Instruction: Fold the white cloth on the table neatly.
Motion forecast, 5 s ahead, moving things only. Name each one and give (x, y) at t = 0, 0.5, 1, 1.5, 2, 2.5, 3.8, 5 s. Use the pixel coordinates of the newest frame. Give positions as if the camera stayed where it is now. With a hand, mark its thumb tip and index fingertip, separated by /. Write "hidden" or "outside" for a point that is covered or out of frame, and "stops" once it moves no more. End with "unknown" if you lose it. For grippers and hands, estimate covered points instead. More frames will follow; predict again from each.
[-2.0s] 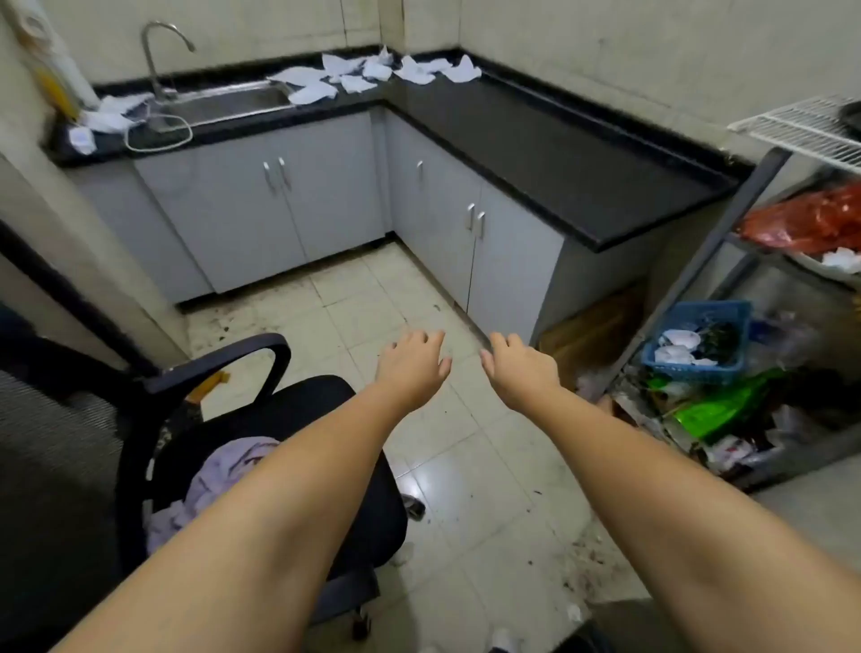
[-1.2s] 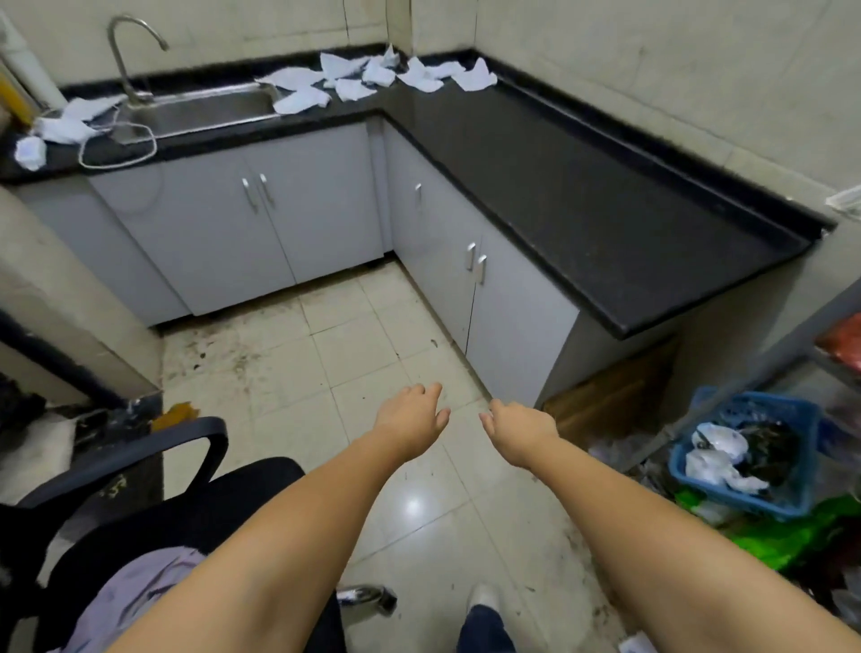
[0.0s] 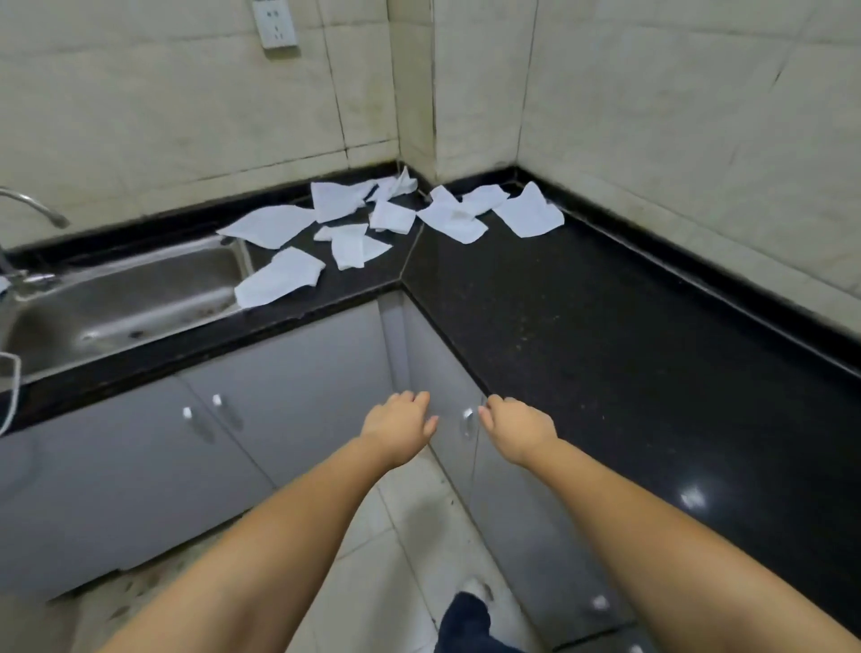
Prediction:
white cloth: (529, 214) (529, 214) (529, 214) (525, 210) (517, 243) (485, 290) (497, 299) (473, 245)
left hand: (435, 413)/(423, 398) (491, 280)/(488, 272) (503, 226)/(512, 224) (513, 230)/(516, 234) (488, 253)/(484, 260) (448, 288)/(445, 295) (442, 289)/(434, 291) (450, 247)/(452, 244)
right hand: (481, 403)/(492, 408) (512, 278)/(518, 289) (517, 228)/(524, 229) (524, 230)/(524, 236) (549, 263)/(546, 264) (521, 321)/(516, 318) (456, 273)/(460, 269) (488, 251)/(487, 243)

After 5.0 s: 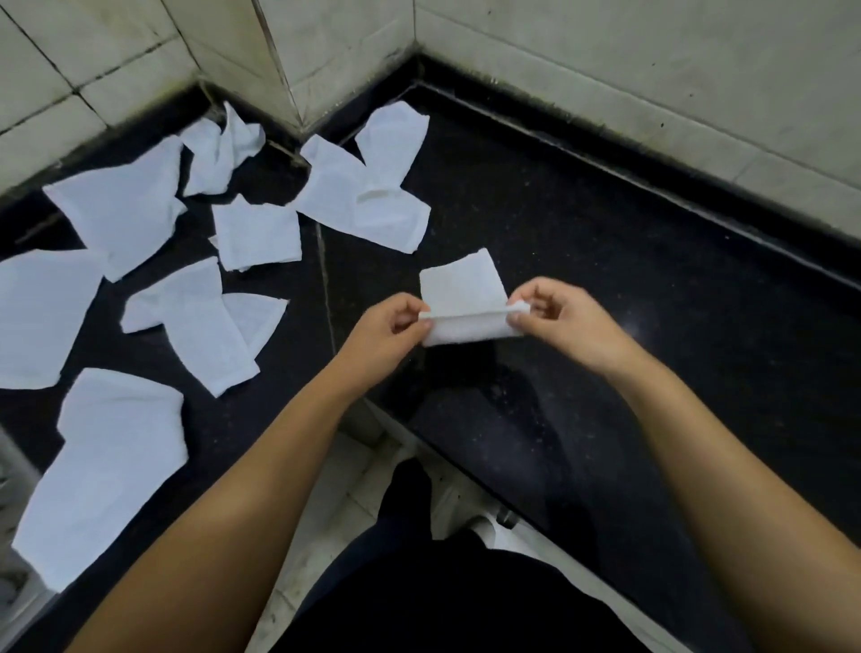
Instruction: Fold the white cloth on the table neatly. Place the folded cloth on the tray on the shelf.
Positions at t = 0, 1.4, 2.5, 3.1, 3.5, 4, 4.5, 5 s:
white cloth: (467, 302) (467, 326) (501, 320) (673, 498) outside hidden hidden hidden
left hand: (431, 322)/(435, 321) (433, 335)/(418, 357) (465, 312)/(456, 295) (621, 447)/(640, 441) outside unknown
right hand: (507, 318)/(508, 311) (503, 329)/(513, 319) (534, 315)/(530, 311) (727, 521)/(721, 499) outside unknown

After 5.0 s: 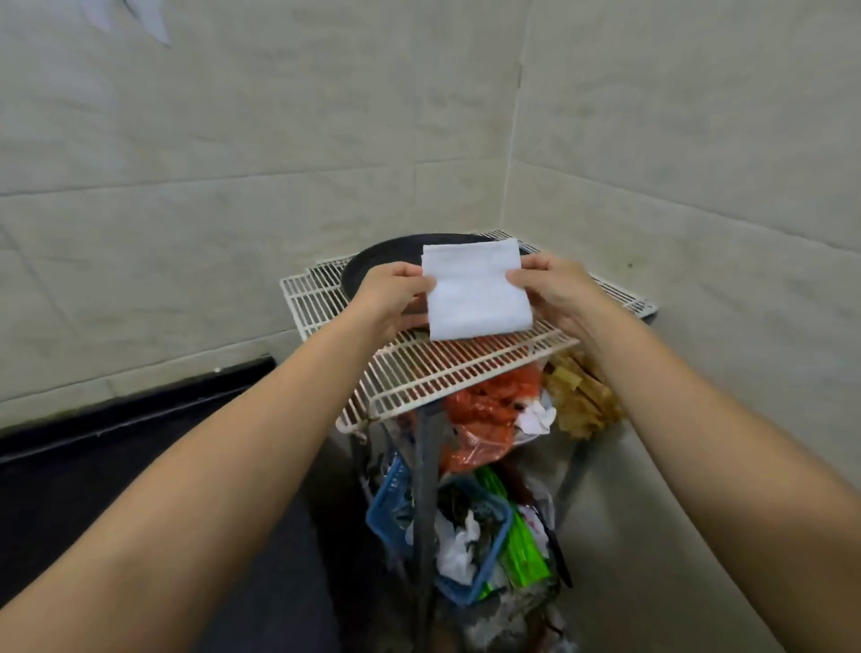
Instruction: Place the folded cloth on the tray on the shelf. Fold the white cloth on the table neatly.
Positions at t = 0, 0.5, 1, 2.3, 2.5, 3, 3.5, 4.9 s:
white cloth: (475, 289) (458, 275) (449, 288) hidden hidden hidden hidden hidden
left hand: (436, 283)/(436, 280) (425, 275)/(427, 271) (415, 280)/(400, 273) unknown
right hand: (506, 277)/(504, 270) (472, 265)/(472, 262) (477, 269)/(475, 270) outside unknown

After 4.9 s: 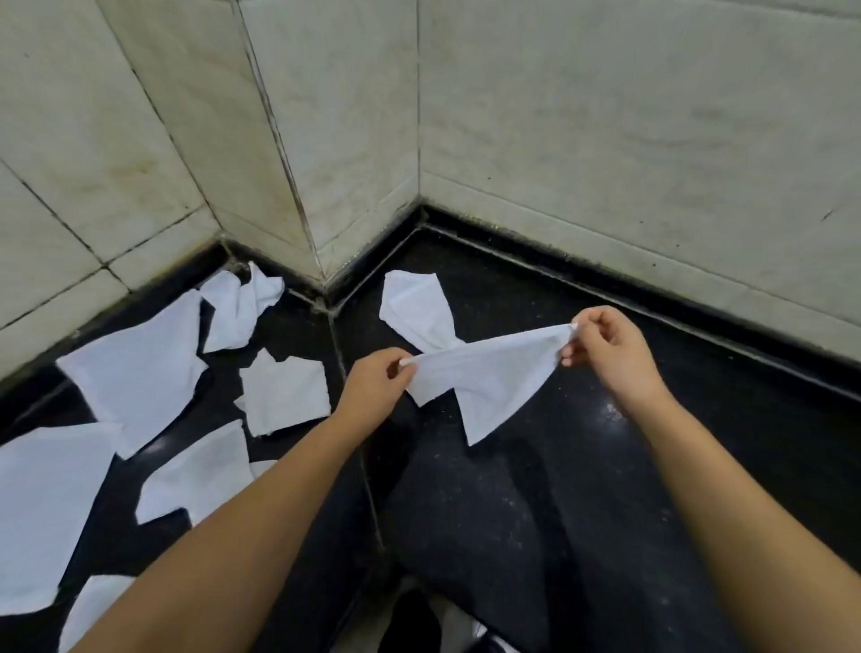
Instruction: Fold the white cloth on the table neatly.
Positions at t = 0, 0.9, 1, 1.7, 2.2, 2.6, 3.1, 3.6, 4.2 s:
white cloth: (491, 374) (529, 428) (531, 437) (534, 457) (538, 452) (540, 407) (538, 408) (527, 467) (523, 459)
left hand: (411, 363)/(411, 372) (462, 365)/(466, 368) (464, 383)/(468, 386) (456, 479)/(466, 481) (458, 471)/(429, 458) (483, 385)/(486, 393) (501, 428)/(509, 430) (496, 445)/(497, 450) (493, 417)/(472, 409)
right hand: (580, 324)/(570, 329) (603, 379)/(594, 380) (604, 397)/(595, 399) (629, 483)/(605, 480) (447, 425)/(447, 414) (528, 342)/(523, 334) (577, 423)/(574, 419) (561, 449)/(560, 455) (564, 428)/(570, 423)

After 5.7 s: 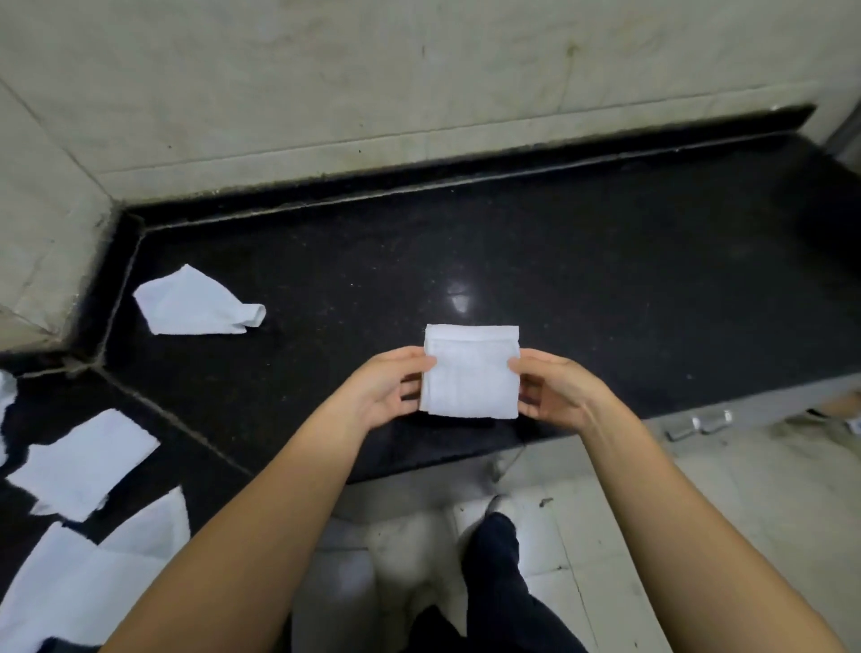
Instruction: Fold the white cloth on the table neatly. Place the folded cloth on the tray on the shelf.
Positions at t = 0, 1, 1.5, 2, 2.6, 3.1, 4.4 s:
white cloth: (471, 372) outside outside outside outside outside hidden
left hand: (437, 365)/(438, 357) outside outside outside outside outside (693, 440)/(658, 441)
right hand: (503, 368)/(500, 357) outside outside outside outside outside (696, 383)/(655, 374)

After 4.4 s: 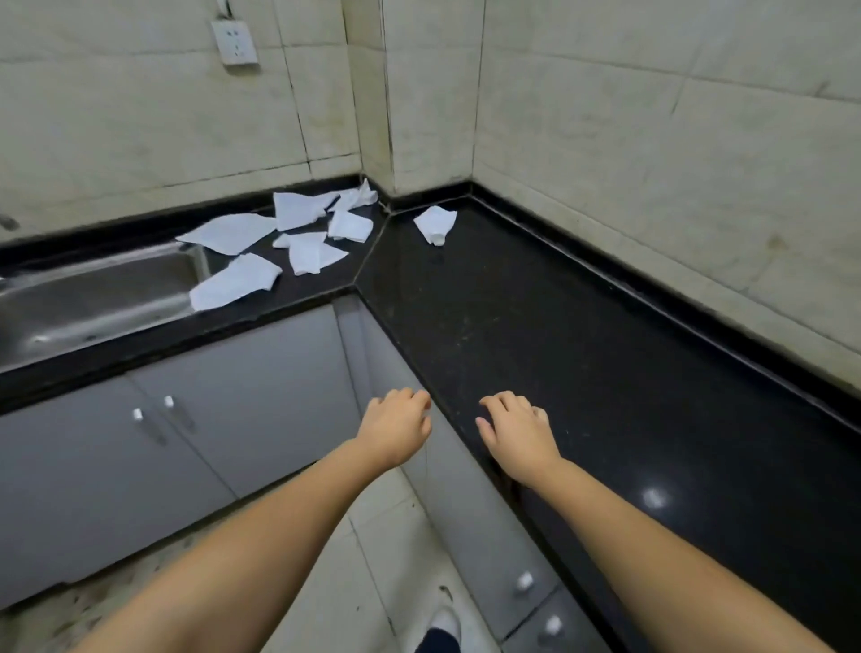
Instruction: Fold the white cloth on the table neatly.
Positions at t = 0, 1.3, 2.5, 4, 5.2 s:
white cloth: (435, 225) (417, 171) (427, 171) (426, 233) (419, 205)
left hand: (428, 410)/(424, 401) (436, 235)/(440, 235) (432, 174)/(434, 184) (413, 265)/(412, 265) (455, 254)/(466, 255)
right hand: (479, 415)/(480, 398) (440, 239)/(441, 243) (511, 179)/(501, 177) (486, 288)/(492, 289) (456, 266)/(457, 263)

